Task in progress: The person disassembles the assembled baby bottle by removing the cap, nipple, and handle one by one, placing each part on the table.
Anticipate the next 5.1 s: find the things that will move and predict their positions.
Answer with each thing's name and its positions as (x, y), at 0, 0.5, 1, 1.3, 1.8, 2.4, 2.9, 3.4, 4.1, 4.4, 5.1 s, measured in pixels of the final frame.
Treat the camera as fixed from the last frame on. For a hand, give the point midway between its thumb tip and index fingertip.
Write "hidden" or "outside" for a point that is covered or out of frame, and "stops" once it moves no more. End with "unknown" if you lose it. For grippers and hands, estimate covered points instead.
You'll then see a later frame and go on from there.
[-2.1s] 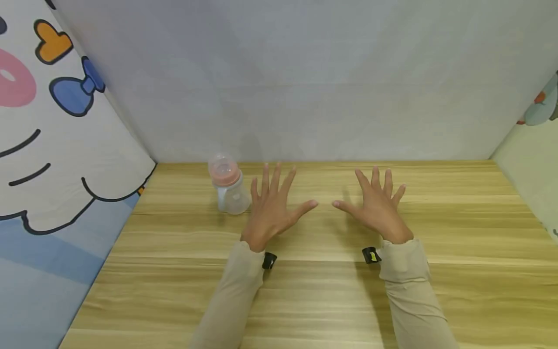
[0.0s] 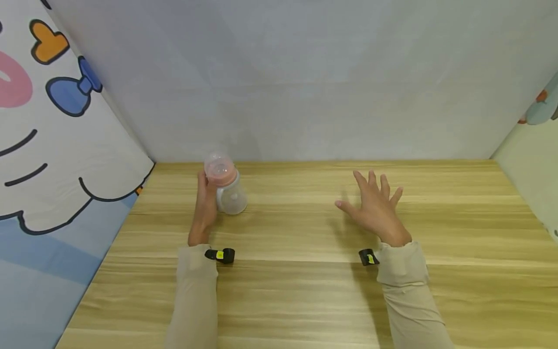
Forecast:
clear baby bottle with pale blue handle: (230, 195) (232, 192) (243, 196) (255, 198) (277, 203) (292, 209) (299, 210) (309, 211) (308, 212) (306, 212) (314, 213)
clear dome bottle cap: (218, 165) (222, 164) (238, 162) (257, 162) (288, 169) (314, 177) (324, 179) (334, 181) (335, 180) (333, 180) (340, 181)
bottle nipple with pink collar and straw: (221, 173) (226, 171) (242, 170) (259, 169) (288, 176) (311, 184) (318, 187) (328, 189) (328, 189) (327, 190) (334, 190)
left hand: (213, 168) (232, 178) (244, 176) (258, 177) (284, 188) (300, 187) (305, 188) (314, 192) (318, 199) (318, 200) (326, 201)
right hand: (338, 186) (337, 183) (330, 180) (328, 177) (324, 170) (315, 169) (313, 170) (322, 169) (326, 168) (327, 168) (334, 164)

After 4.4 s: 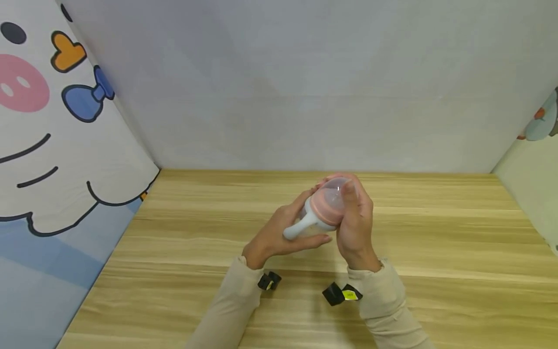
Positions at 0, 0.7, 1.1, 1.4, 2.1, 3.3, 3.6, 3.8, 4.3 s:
clear baby bottle with pale blue handle: (309, 224) (316, 226) (317, 225) (316, 226) (309, 225) (300, 226) stops
clear dome bottle cap: (337, 193) (343, 194) (345, 193) (344, 194) (339, 192) (354, 178) (357, 176) (358, 175) (365, 175)
left hand: (321, 212) (329, 214) (331, 213) (329, 215) (323, 213) (314, 214) (311, 214) stops
right hand: (330, 181) (338, 177) (339, 177) (338, 178) (335, 176) (348, 168) (351, 165) (353, 164) (358, 165)

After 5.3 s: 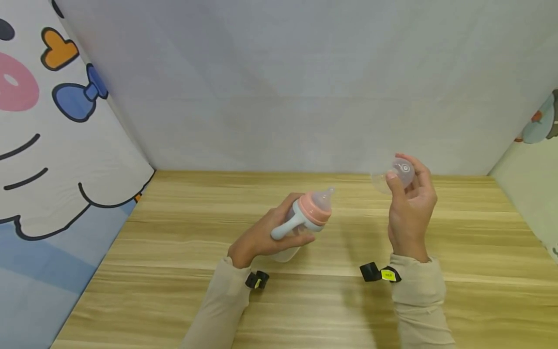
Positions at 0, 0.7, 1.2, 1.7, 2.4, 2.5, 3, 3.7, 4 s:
clear dome bottle cap: (393, 175) (406, 176) (415, 179) (414, 180) (416, 183) (417, 184) (415, 188) (412, 193) (411, 194)
right hand: (384, 164) (397, 164) (405, 166) (404, 168) (407, 172) (407, 173) (404, 178) (401, 182) (400, 184)

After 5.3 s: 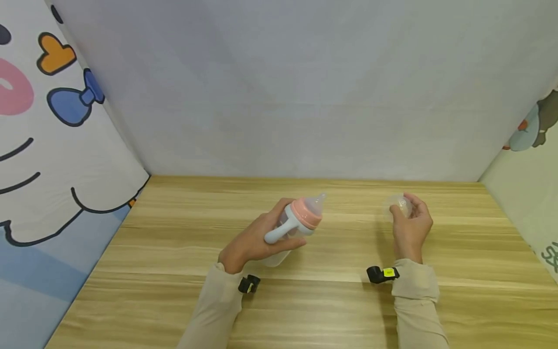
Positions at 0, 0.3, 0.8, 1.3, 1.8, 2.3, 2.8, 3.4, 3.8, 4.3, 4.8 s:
clear dome bottle cap: (398, 207) (398, 216) (395, 216) (396, 217) (392, 218) (392, 219) (392, 220) (394, 221) stops
right hand: (388, 198) (389, 202) (388, 202) (388, 204) (386, 204) (384, 205) (385, 204) (385, 207) (385, 207) (392, 185) (379, 175)

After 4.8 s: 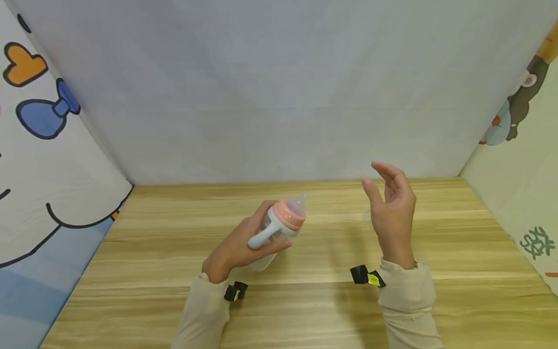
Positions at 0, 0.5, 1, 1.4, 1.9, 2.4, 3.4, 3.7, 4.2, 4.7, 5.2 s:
clear baby bottle with pale blue handle: (269, 237) (270, 237) (270, 236) (271, 236) (271, 236) (271, 237) (276, 240) (278, 240) (278, 240) (280, 242) (275, 238)
bottle nipple with pink collar and straw: (292, 212) (292, 211) (292, 212) (294, 212) (293, 212) (294, 211) (302, 214) (303, 214) (303, 214) (305, 215) (299, 211)
left hand: (284, 221) (284, 220) (284, 221) (285, 220) (285, 221) (286, 221) (290, 227) (291, 226) (293, 226) (296, 227) (290, 223)
right hand: (361, 171) (339, 174) (328, 178) (319, 181) (303, 186) (288, 194) (283, 201) (282, 206) (282, 208) (287, 212) (295, 206)

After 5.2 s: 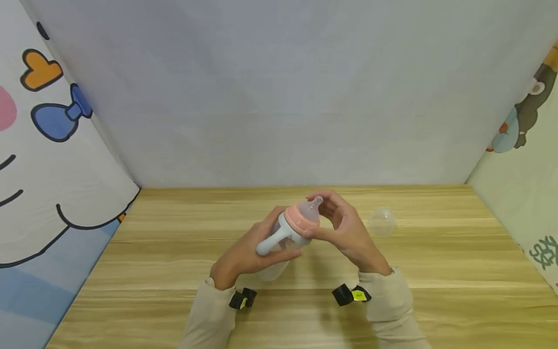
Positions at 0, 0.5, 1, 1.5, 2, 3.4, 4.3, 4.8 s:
bottle nipple with pink collar and straw: (304, 216) (302, 216) (306, 216) (308, 215) (315, 216) (341, 208) (346, 201) (353, 196)
right hand: (301, 211) (312, 195) (295, 202) (291, 204) (299, 204) (324, 200) (325, 194) (331, 186)

